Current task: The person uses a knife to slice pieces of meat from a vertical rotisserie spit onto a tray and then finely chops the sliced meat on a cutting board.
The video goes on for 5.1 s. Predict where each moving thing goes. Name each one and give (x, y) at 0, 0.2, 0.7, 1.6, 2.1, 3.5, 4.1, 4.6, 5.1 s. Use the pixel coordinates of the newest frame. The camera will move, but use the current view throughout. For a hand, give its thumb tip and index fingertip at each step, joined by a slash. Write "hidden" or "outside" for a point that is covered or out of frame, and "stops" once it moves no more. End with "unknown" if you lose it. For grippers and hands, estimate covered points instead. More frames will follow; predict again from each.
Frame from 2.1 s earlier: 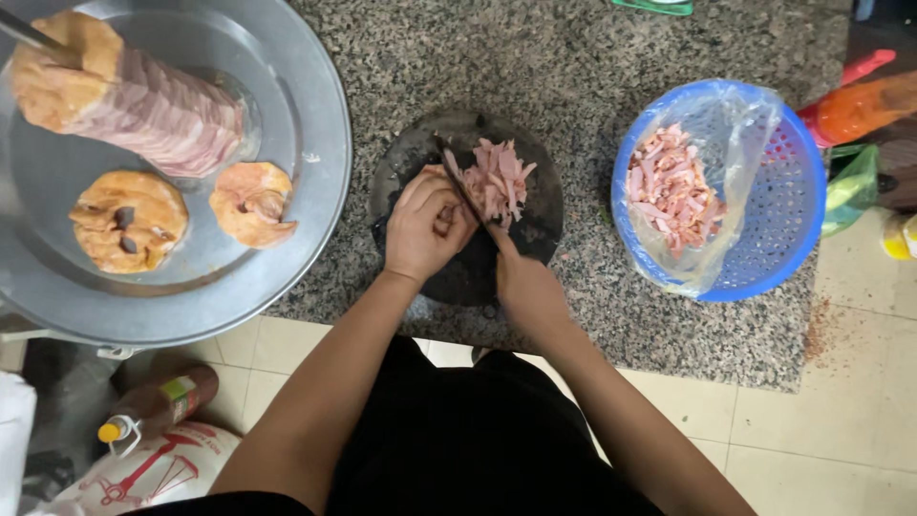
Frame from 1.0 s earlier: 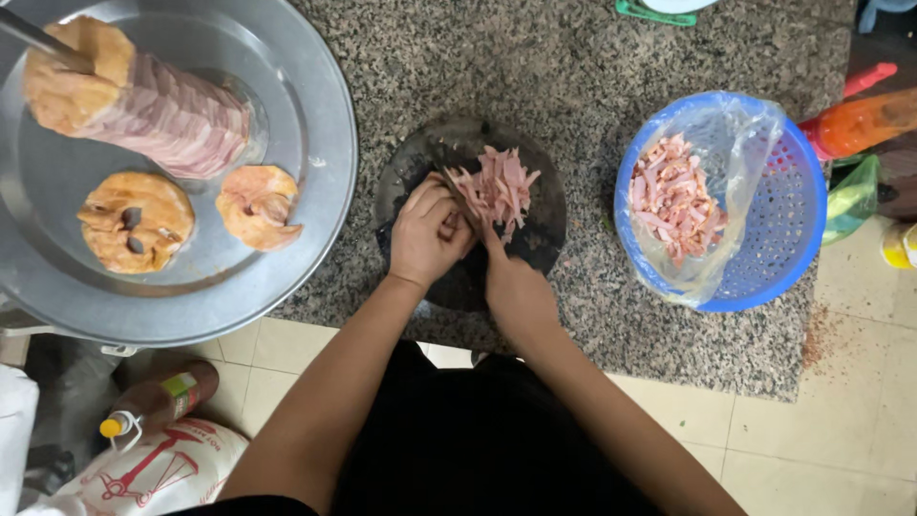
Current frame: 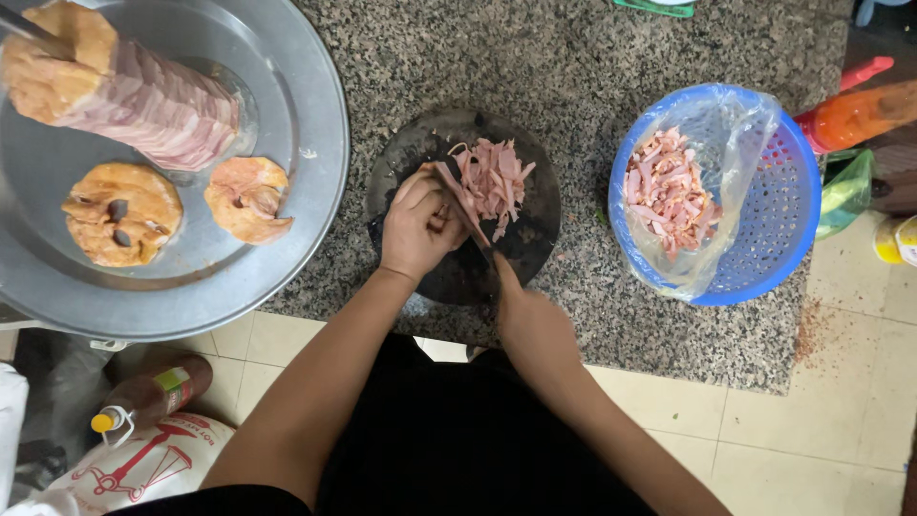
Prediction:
large dark kitchen knife: (479, 235) (467, 218) (476, 231) (475, 231) (457, 202) (514, 247) (517, 274) (564, 258) (531, 254)
slab of layered meat with orange top: (437, 209) (436, 212) (437, 207) (435, 211) (432, 210) (468, 222) stops
left hand: (454, 217)/(441, 209) (453, 216)/(441, 206) (453, 214)/(444, 207) (452, 214)/(445, 200) (449, 212)/(445, 202) (501, 220)/(513, 208) (467, 189)/(485, 179) (501, 267)/(501, 143) (508, 220)/(496, 139)
right hand: (507, 299)/(504, 254) (491, 275)/(487, 229) (502, 292)/(496, 248) (505, 295)/(503, 253) (485, 255)/(478, 212) (520, 297)/(532, 276) (538, 336)/(549, 311) (571, 280)/(565, 277) (535, 272)/(537, 266)

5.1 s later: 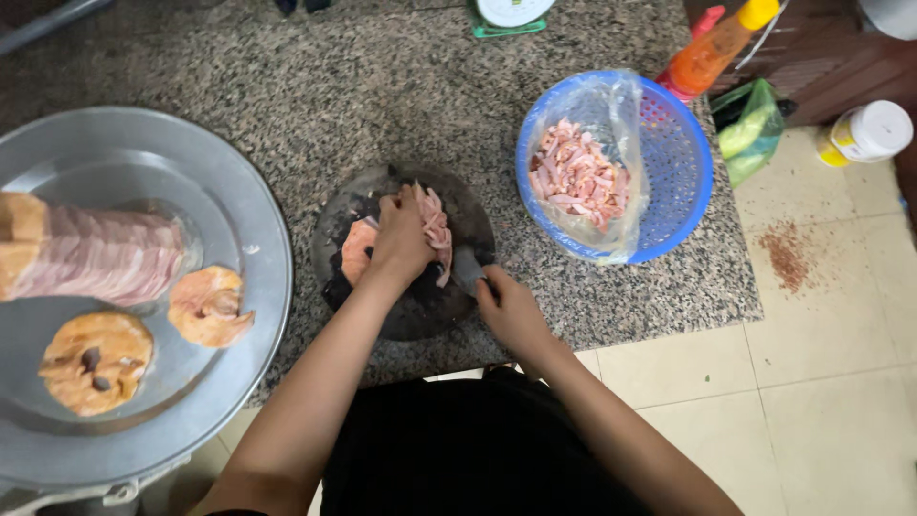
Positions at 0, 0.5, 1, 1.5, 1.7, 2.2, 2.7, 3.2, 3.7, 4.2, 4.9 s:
large dark kitchen knife: (470, 269) (618, 198) (535, 248) (442, 247) (394, 260) (411, 286) (397, 263) (381, 246) (409, 282) (406, 275) (396, 264)
slab of layered meat with orange top: (360, 251) (360, 251) (391, 245) (354, 267) (352, 273) (345, 261) (337, 262) (337, 264) (340, 268) (344, 266) (349, 271)
large heap of pink meat strips: (430, 225) (589, 171) hidden hidden hidden hidden hidden hidden hidden hidden hidden
left hand: (442, 246)/(405, 181) (583, 164)/(577, 97) (408, 268)/(401, 249) (372, 264)/(369, 255) (374, 263)/(366, 253) (375, 266)/(363, 261) (371, 260)/(365, 255) (370, 261)/(362, 255) (372, 265)/(364, 261) stops
right hand: (478, 284)/(481, 278) (628, 238)/(628, 209) (535, 280)/(546, 264) (468, 287)/(457, 254) (421, 303)/(414, 268) (456, 340)/(437, 296) (440, 314)/(424, 275) (424, 290)/(406, 253) (457, 330)/(437, 290) (453, 323)/(428, 282) (441, 303)/(421, 273)

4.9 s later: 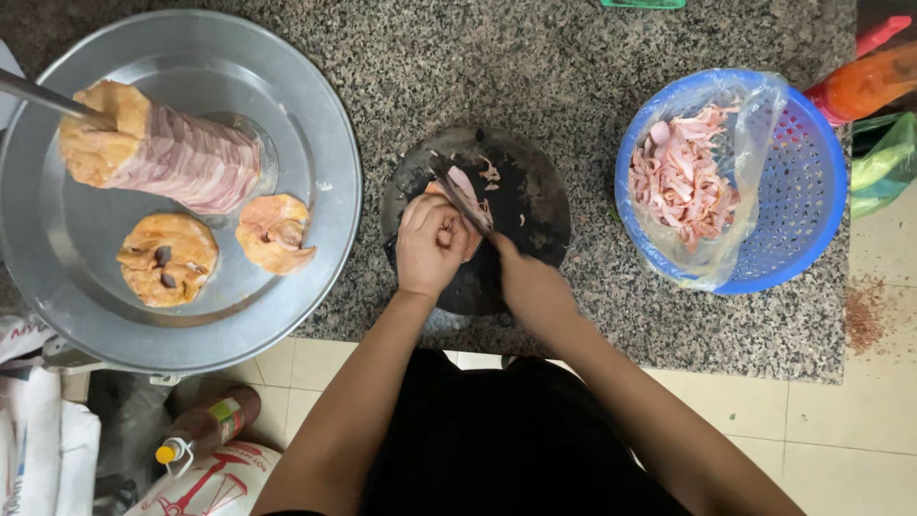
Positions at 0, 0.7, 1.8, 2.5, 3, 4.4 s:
large dark kitchen knife: (477, 219) (478, 232) (486, 244) (466, 214) (484, 228) (474, 206)
slab of layered meat with orange top: (451, 225) (456, 226) (452, 227) (453, 227) (457, 223) (470, 227)
right hand: (515, 270)/(500, 235) (516, 286)/(501, 243) (535, 309)/(515, 256) (505, 268)/(490, 224) (518, 275)/(506, 236) (505, 249)/(497, 218)

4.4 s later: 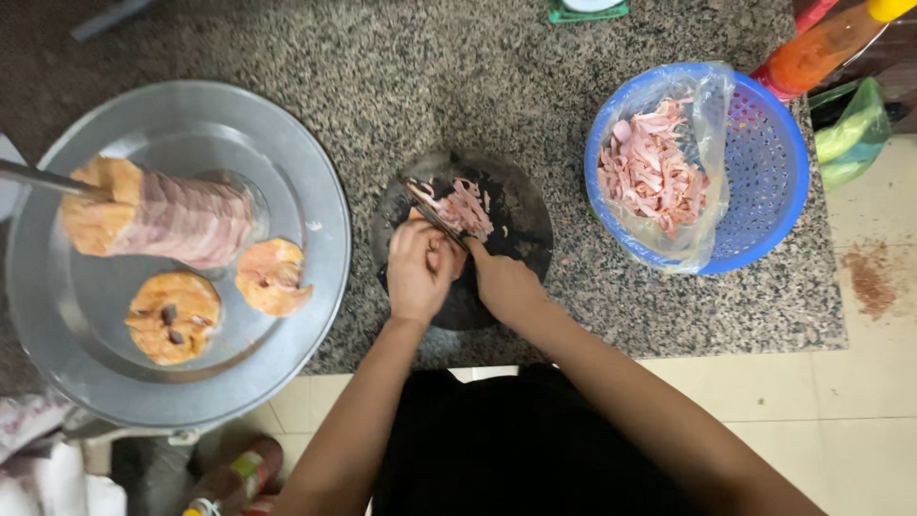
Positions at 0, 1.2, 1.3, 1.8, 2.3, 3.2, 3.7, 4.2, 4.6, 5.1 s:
large dark kitchen knife: (450, 232) (537, 260) (561, 251) (533, 258) (716, 242) (498, 233) (463, 261) (444, 233) (440, 227) (446, 231)
slab of layered meat with orange top: (437, 249) (461, 247) (461, 247) (461, 247) (461, 247) (426, 234) stops
small heap of pink meat strips: (464, 209) (464, 209) (464, 209) (491, 202) (657, 170) hidden hidden hidden hidden hidden
left hand: (449, 248)/(439, 237) (448, 187)/(449, 154) (470, 220)/(449, 157) (500, 220)/(486, 161) (645, 182)/(669, 136) (442, 271)/(388, 213) (434, 246)/(428, 228) (437, 239)/(430, 225) stops
right hand: (485, 269)/(474, 240) (579, 312)/(578, 291) (590, 286)/(587, 282) (551, 277)/(555, 272) (712, 291)/(721, 266) (515, 280)/(519, 245) (494, 318)/(486, 272) (474, 286)/(467, 246) (471, 277)/(461, 239) (481, 275)/(470, 244)

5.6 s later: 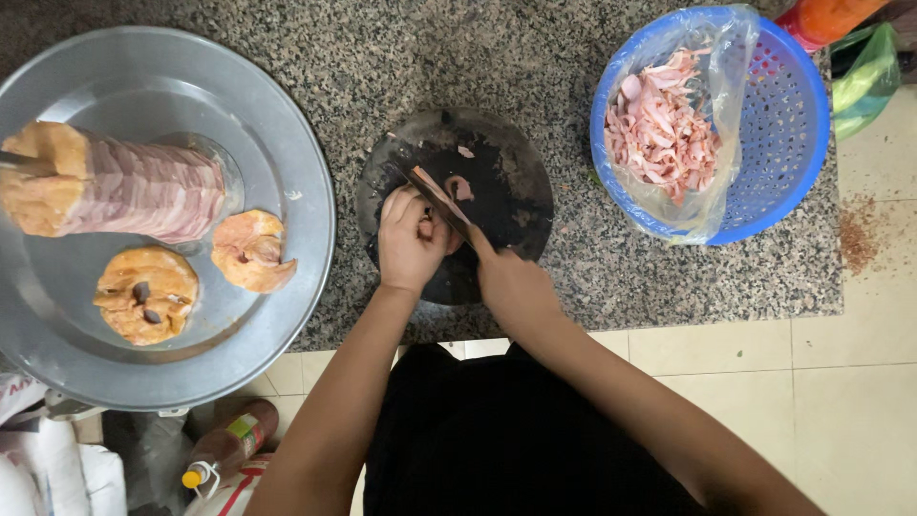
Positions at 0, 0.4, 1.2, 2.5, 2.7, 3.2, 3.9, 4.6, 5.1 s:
large dark kitchen knife: (456, 215) (442, 195) (459, 229) (447, 215) (464, 233) (458, 220) (485, 258) (468, 247) (441, 214)
right hand: (486, 267)/(475, 223) (477, 251)/(467, 209) (495, 280)/(482, 236) (479, 260)/(467, 218) (502, 284)/(488, 243) (495, 272)/(485, 233) (532, 326)/(523, 277) (520, 310)/(501, 260) (489, 273)/(475, 230)

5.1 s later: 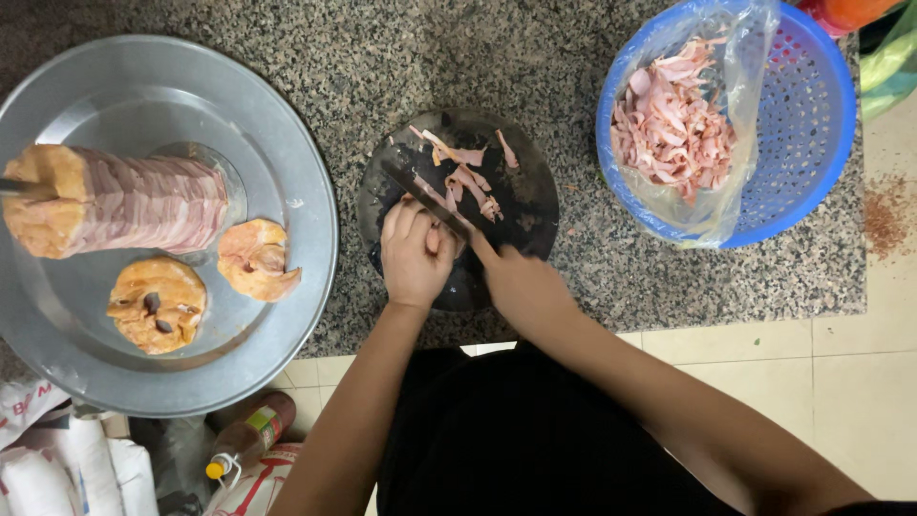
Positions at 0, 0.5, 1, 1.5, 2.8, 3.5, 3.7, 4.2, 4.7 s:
large dark kitchen knife: (444, 214) (449, 212) (487, 255) (480, 247) (471, 244) (471, 240) (449, 209) (463, 206) (463, 233)
right hand: (495, 273)/(480, 229) (497, 264)/(481, 226) (536, 330)/(523, 272) (531, 308)/(511, 254) (525, 305)/(506, 255) (520, 294)/(503, 244) (494, 258)/(479, 218) (490, 239)/(488, 217) (514, 291)/(494, 241)

